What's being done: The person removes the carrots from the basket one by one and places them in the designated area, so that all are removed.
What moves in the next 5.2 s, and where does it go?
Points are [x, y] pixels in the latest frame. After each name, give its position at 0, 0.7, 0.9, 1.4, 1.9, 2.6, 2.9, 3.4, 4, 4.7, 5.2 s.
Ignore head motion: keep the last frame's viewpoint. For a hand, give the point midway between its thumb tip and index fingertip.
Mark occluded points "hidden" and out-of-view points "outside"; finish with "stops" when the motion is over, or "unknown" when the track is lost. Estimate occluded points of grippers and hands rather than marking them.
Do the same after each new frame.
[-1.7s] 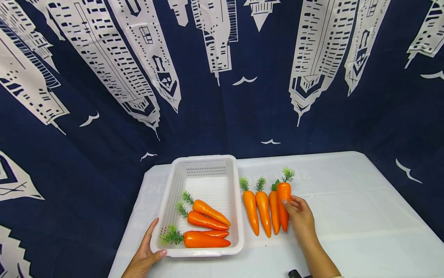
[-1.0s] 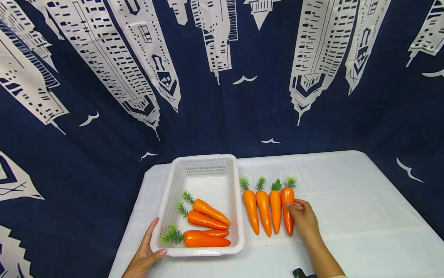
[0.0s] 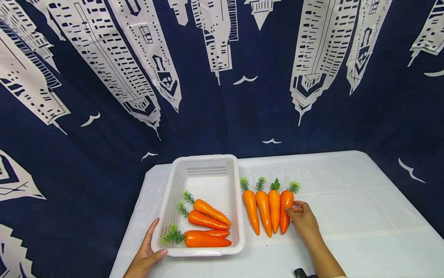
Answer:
right hand: [295, 205] [299, 204] [299, 201] [296, 196] [286, 195] [270, 201] [264, 205] [254, 209] [240, 214] [223, 219] [212, 224]

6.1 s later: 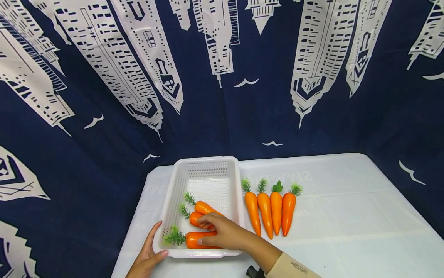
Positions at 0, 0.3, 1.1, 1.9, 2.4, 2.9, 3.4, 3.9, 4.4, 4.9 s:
right hand: [201, 233] [200, 234] [196, 238] [195, 240] [197, 240] [198, 240] [197, 239] [197, 238] [196, 236] [197, 228]

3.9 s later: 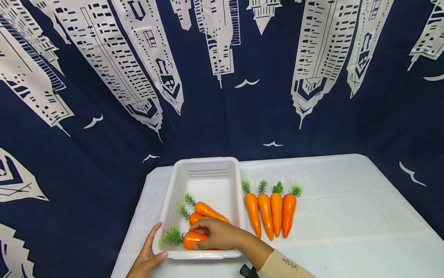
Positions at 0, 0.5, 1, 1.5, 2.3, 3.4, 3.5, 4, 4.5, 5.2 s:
large orange toy carrot with green top: [198, 240] [199, 239] [200, 234] [205, 224] [219, 216] [252, 211] [253, 211] [265, 211] [276, 210] [293, 211]
right hand: [197, 239] [196, 237] [197, 229] [201, 216] [218, 203] [252, 196] [254, 196] [265, 194] [278, 193] [298, 194]

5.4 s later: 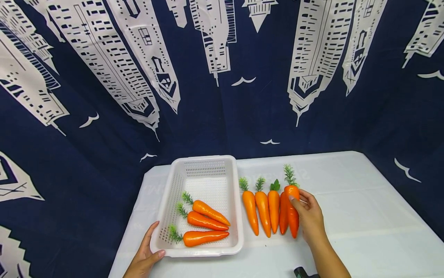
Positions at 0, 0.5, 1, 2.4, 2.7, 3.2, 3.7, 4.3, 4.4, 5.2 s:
large orange toy carrot with green top: [293, 208] [293, 210] [294, 209] [294, 211] [296, 211] [297, 218] stops
right hand: [299, 192] [304, 197] [308, 199] [308, 204] [309, 204] [313, 202] [311, 196] [293, 195] [291, 196] [274, 203]

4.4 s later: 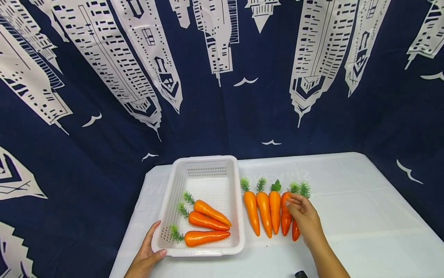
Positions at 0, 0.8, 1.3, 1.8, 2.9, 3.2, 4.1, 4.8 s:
right hand: [292, 197] [275, 203] [263, 208] [253, 214] [232, 221] [222, 225] [203, 230] [197, 233]

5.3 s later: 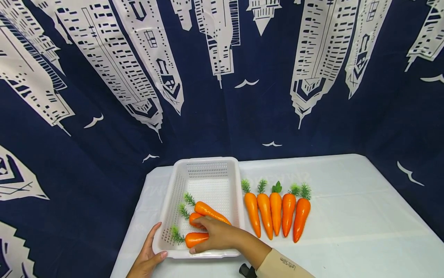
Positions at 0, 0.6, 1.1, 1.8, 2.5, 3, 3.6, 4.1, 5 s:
orange toy carrot with green top: [201, 239] [200, 241] [199, 241] [198, 241] [198, 239] [197, 235] [200, 227] [202, 223] [224, 217]
right hand: [196, 236] [197, 238] [198, 241] [196, 246] [196, 242] [196, 237] [198, 228] [200, 222] [221, 214]

